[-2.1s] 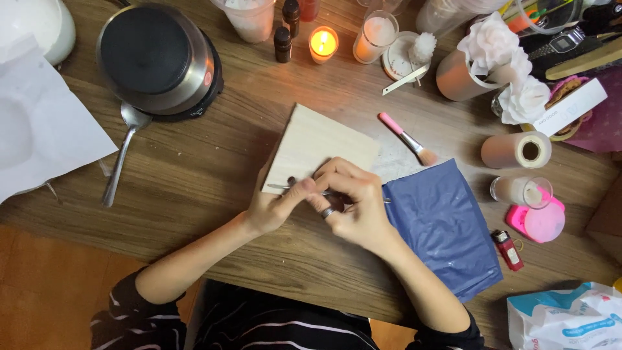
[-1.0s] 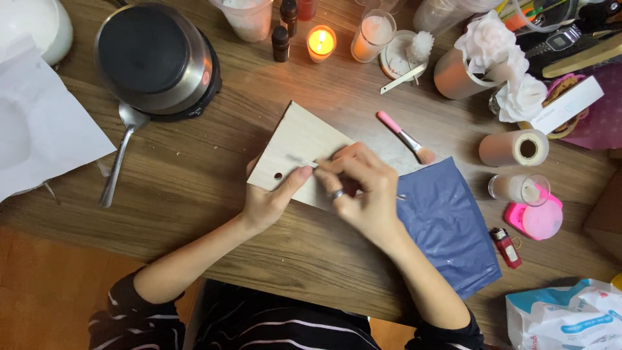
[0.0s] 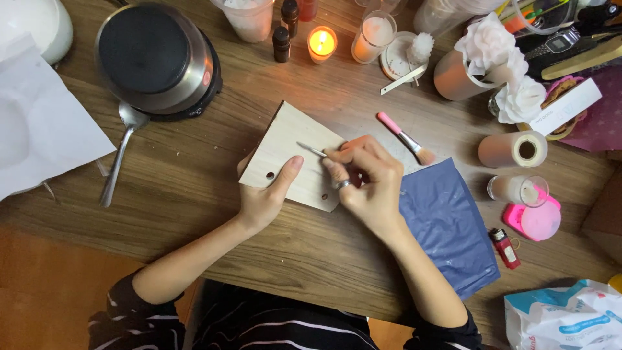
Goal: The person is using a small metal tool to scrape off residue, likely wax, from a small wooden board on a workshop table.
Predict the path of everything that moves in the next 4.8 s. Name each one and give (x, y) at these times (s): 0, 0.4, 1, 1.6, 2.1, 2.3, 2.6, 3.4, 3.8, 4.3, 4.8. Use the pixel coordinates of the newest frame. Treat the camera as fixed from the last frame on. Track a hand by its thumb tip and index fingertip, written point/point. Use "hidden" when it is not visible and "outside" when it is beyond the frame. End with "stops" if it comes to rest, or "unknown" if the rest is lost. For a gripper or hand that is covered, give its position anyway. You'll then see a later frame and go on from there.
small pale wooden board: (297, 157) (306, 159) (338, 153) (316, 148) (318, 143) (316, 146) (312, 147) (311, 150) (312, 146) (305, 131) (308, 145)
thin metal scraping tool: (345, 166) (356, 163) (360, 167) (340, 174) (340, 174) (341, 172) (338, 174) stops
left hand: (298, 160)/(294, 138) (249, 180)/(285, 109) (318, 200)/(308, 128) (315, 160)/(301, 125) (315, 157)/(304, 129) (317, 156)/(303, 131) (317, 151)/(307, 144) (304, 155)/(289, 126) (303, 157)/(287, 122) (306, 153)/(273, 105) (310, 152)/(291, 126)
right hand: (325, 157)/(328, 157) (336, 156)/(339, 160) (334, 165)/(334, 165) (317, 166)/(313, 165) (317, 166)/(318, 171) (318, 162)/(316, 168) (316, 166)/(312, 165) (314, 165)/(309, 167) (315, 164)/(311, 168) (314, 166)/(310, 167) (319, 161)/(313, 164)

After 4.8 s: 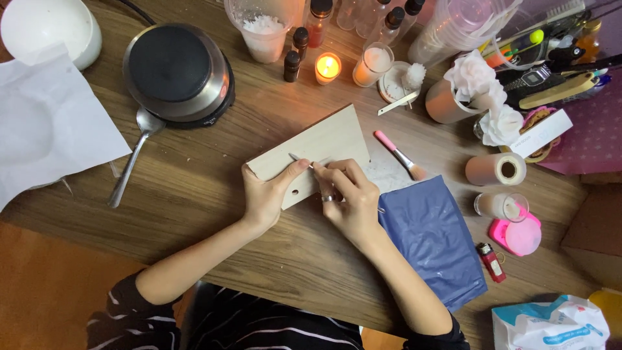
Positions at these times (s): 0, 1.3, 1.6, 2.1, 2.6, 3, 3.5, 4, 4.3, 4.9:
small pale wooden board: (311, 156) (322, 155) (323, 159) (323, 158) (324, 159) (323, 160) (337, 167) (321, 148) stops
thin metal scraping tool: (334, 182) (325, 197) (344, 182) (344, 187) (343, 189) (343, 189) (321, 208) (334, 192) (343, 185) (346, 189)
left hand: (312, 162)/(295, 138) (318, 181)/(310, 131) (310, 181)/(309, 143) (312, 181)/(306, 142) (311, 181)/(308, 141) (312, 181)/(309, 140) (315, 191)/(314, 143) (306, 175)/(296, 131) (312, 172)/(307, 132) (306, 171)/(301, 133)
right hand: (321, 170)/(316, 173) (313, 190)/(308, 197) (332, 170)/(329, 173) (329, 176)/(324, 178) (329, 179)/(322, 180) (327, 178)/(324, 184) (301, 204)/(304, 211) (317, 185)/(312, 184) (327, 175)/(323, 177) (328, 181)/(323, 181)

